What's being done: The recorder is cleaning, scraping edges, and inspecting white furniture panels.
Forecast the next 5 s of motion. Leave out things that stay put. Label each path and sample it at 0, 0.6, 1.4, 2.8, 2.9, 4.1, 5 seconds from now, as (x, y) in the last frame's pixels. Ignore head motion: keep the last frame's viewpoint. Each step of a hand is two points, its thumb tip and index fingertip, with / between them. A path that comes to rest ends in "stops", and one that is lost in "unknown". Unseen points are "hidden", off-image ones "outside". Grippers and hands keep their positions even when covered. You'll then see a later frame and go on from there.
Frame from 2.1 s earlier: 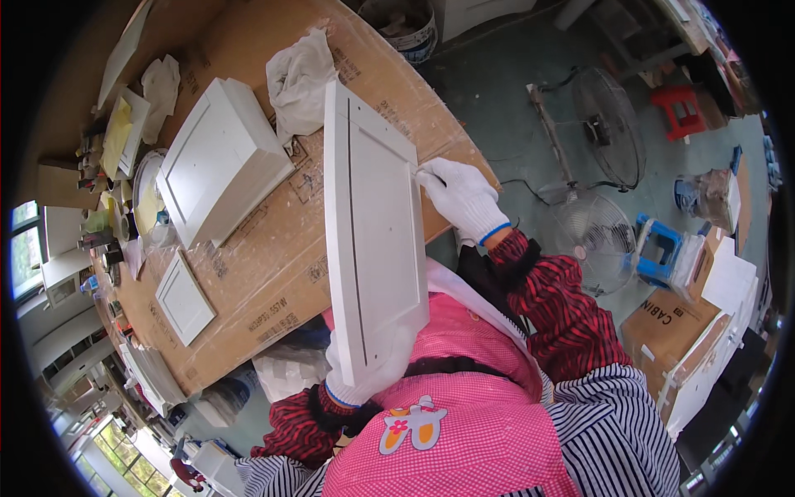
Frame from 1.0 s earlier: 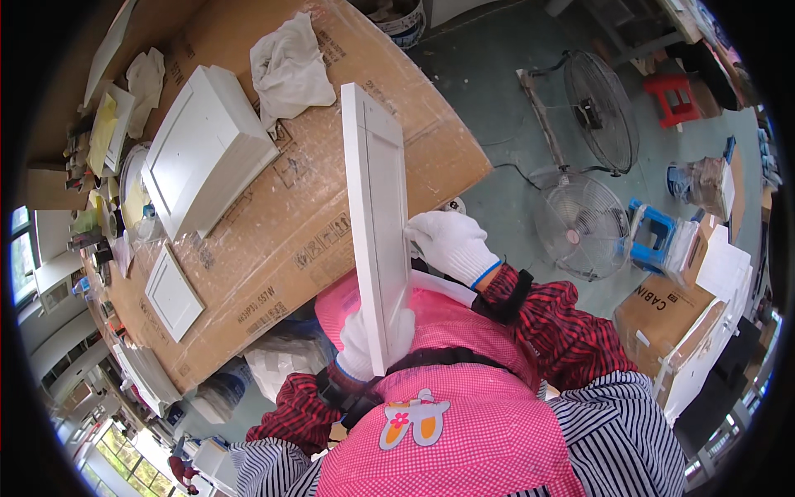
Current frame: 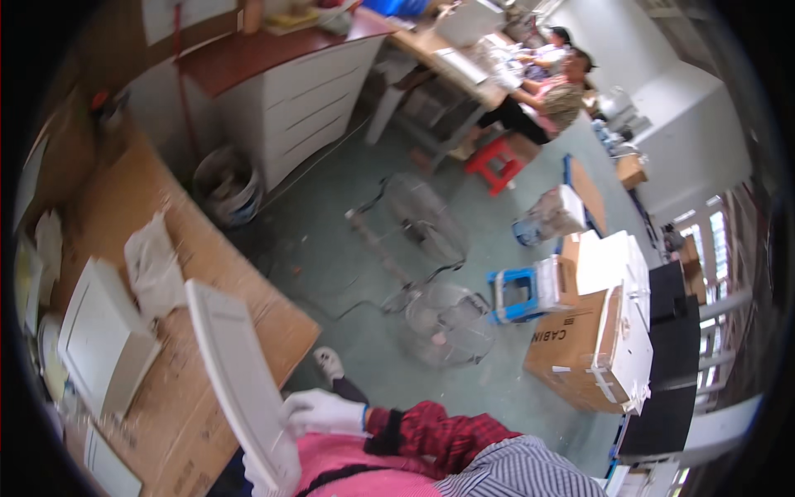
white framed cabinet panel: (242, 385) (227, 353) (224, 337) (233, 337) (233, 337) (255, 361) (174, 331)
left hand: (291, 439)/(281, 430) (255, 437)/(235, 418) (275, 430)/(232, 400) (261, 424)/(254, 402) (259, 422)/(252, 400) (299, 439)/(286, 405) (136, 367)/(144, 355)
right hand: (298, 419)/(293, 420) (291, 363)/(288, 368) (274, 327)/(273, 341) (272, 324)/(272, 339) (272, 323)/(273, 339) (286, 345)/(288, 355) (316, 317)/(316, 335)

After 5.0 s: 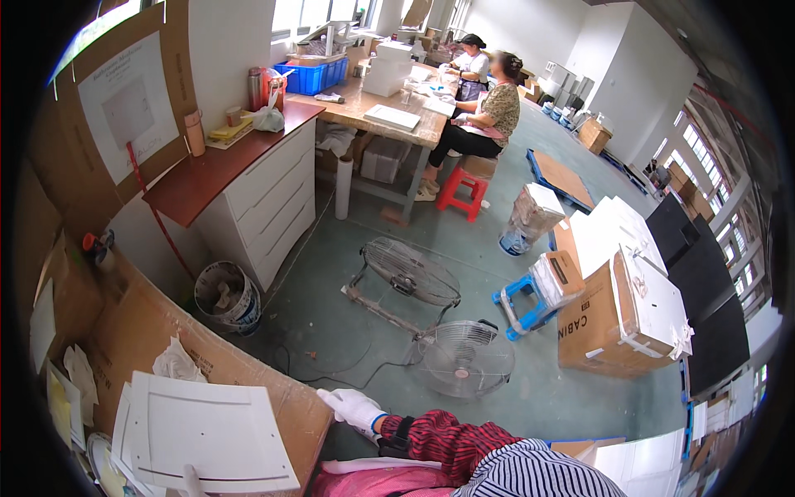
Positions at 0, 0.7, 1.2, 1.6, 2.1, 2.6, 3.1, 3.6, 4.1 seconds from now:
white framed cabinet panel: (211, 435) (250, 449) (265, 461) (271, 459) (278, 450) (276, 448) (275, 455) (271, 458) (274, 463)
small metal scraper knife: hidden (315, 393) (276, 411) (274, 409) (280, 409) (291, 420) (302, 430) (314, 441) (319, 457)
left hand: (188, 468)/(192, 458) (287, 487)/(271, 480) (306, 484)/(298, 479) (315, 482)/(309, 477) (315, 476)/(314, 476) (314, 474)/(312, 476) (315, 478)/(319, 477) (312, 480)/(310, 479) (321, 484)/(321, 485)
right hand: (322, 395)/(330, 409) (319, 399)/(317, 397) (287, 410)/(280, 407) (294, 414)/(281, 410) (297, 413)/(285, 409) (296, 424)/(291, 420) (329, 460)/(324, 456) (315, 443)/(323, 453) (328, 456)/(330, 452)

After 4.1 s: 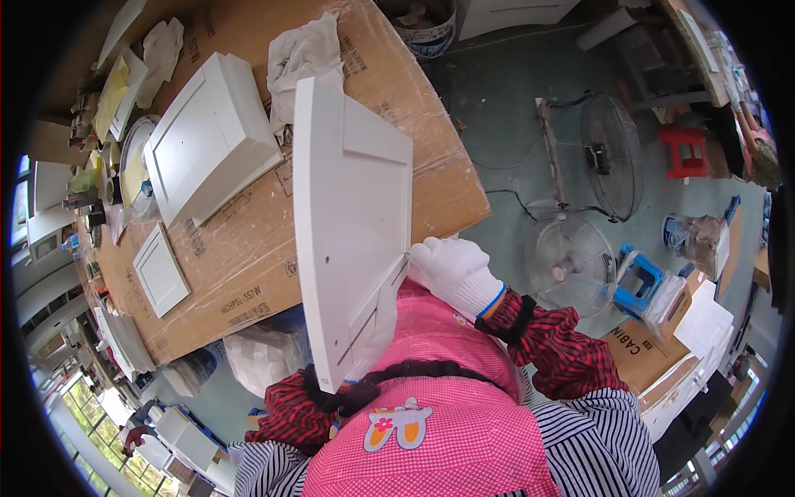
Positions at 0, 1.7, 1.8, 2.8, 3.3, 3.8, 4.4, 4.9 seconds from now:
white framed cabinet panel: (353, 226) (346, 237) (346, 237) (330, 237) (334, 238) (335, 234) (337, 233) (330, 235)
small metal scraper knife: (409, 255) hidden hidden hidden hidden hidden hidden (449, 221)
left hand: (386, 291)/(380, 285) (320, 302)/(330, 308) (314, 302)/(325, 307) (370, 297)/(377, 303) (368, 294)/(371, 305) (371, 287)/(380, 303) (370, 293)/(372, 294) (385, 276)/(369, 268)
right hand: (420, 263)/(426, 259) (425, 261)/(416, 256) (427, 262)/(418, 257) (406, 269)/(401, 262) (420, 264)/(412, 258) (410, 268)/(404, 261) (413, 265)/(407, 259) (440, 227)/(441, 224)

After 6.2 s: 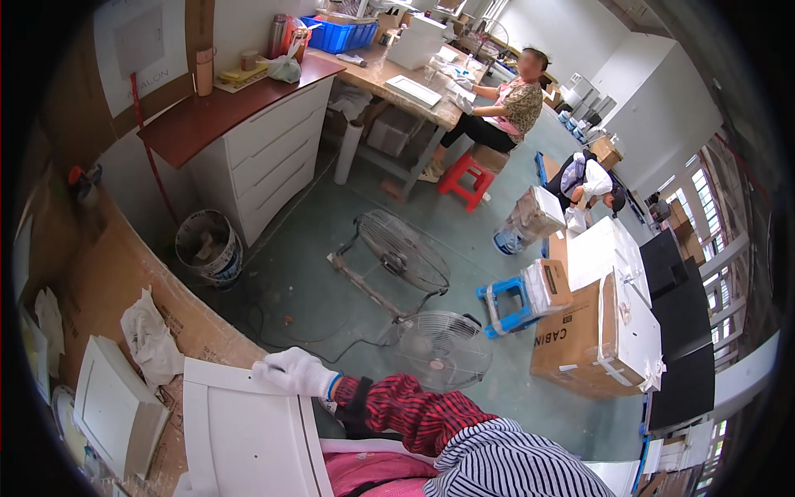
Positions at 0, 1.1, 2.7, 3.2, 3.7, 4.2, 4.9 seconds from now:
white framed cabinet panel: (251, 437) (242, 400) (238, 414) (241, 418) (248, 413) (238, 423) (231, 426)
small metal scraper knife: hidden (230, 355) hidden (237, 372) (261, 341) (267, 335) (219, 390)
left hand: (204, 486)/(213, 472) (277, 432)/(261, 432) (270, 452)/(252, 445) (262, 464)/(250, 453) (258, 469)/(253, 458) (259, 471)/(255, 465) (260, 470)/(258, 470)
right hand: (258, 370)/(271, 376) (237, 355)/(231, 351) (351, 422)/(349, 421) (225, 368)/(216, 364) (234, 332)/(229, 328) (259, 309)/(251, 305) (207, 365)/(193, 361)

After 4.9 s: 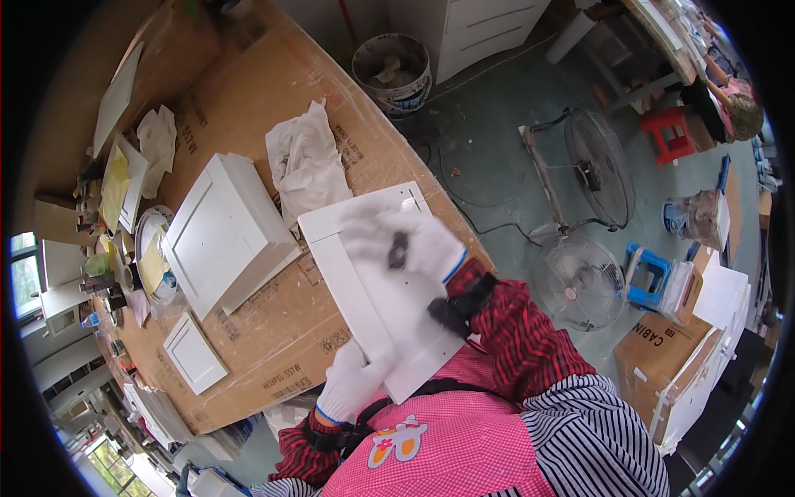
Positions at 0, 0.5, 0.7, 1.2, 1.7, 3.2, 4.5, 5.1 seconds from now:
white framed cabinet panel: (385, 288) (405, 280) (403, 279) (396, 277) (388, 267) (387, 264) stops
small metal scraper knife: (399, 250) (444, 263) (476, 321) hidden hidden (429, 187) (430, 180) (424, 180)
left hand: (397, 354)/(388, 345) (415, 347)/(399, 336) (417, 347)/(400, 336) (389, 320)/(378, 308) (365, 299)/(342, 286) (387, 224)/(359, 187) stops
right hand: (397, 215)/(376, 203) (438, 234)/(425, 222) (472, 310)/(456, 303) (437, 187)/(425, 176) (511, 335)/(506, 333) (437, 187)/(436, 187) (436, 188)/(438, 186) (436, 180)/(426, 170)

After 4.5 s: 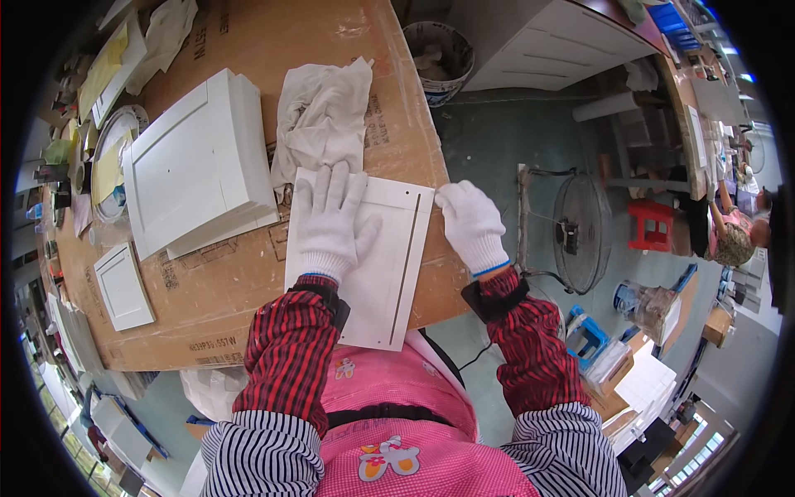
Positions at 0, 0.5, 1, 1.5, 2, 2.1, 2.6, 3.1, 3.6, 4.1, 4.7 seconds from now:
small metal scraper knife: (436, 191) (433, 190) (426, 214) (409, 274) (428, 332) (439, 332) (437, 334) (410, 211) (387, 311) (401, 309) (400, 226)
right hand: (440, 202)/(442, 200) (445, 196)/(440, 181) (440, 228)/(429, 216) (426, 289)/(415, 275) (433, 320)/(422, 317) (439, 314)/(426, 308) (437, 316)/(424, 306) (426, 225)/(416, 212) (405, 327)/(392, 312) (411, 316)/(405, 303) (418, 246)/(407, 230)

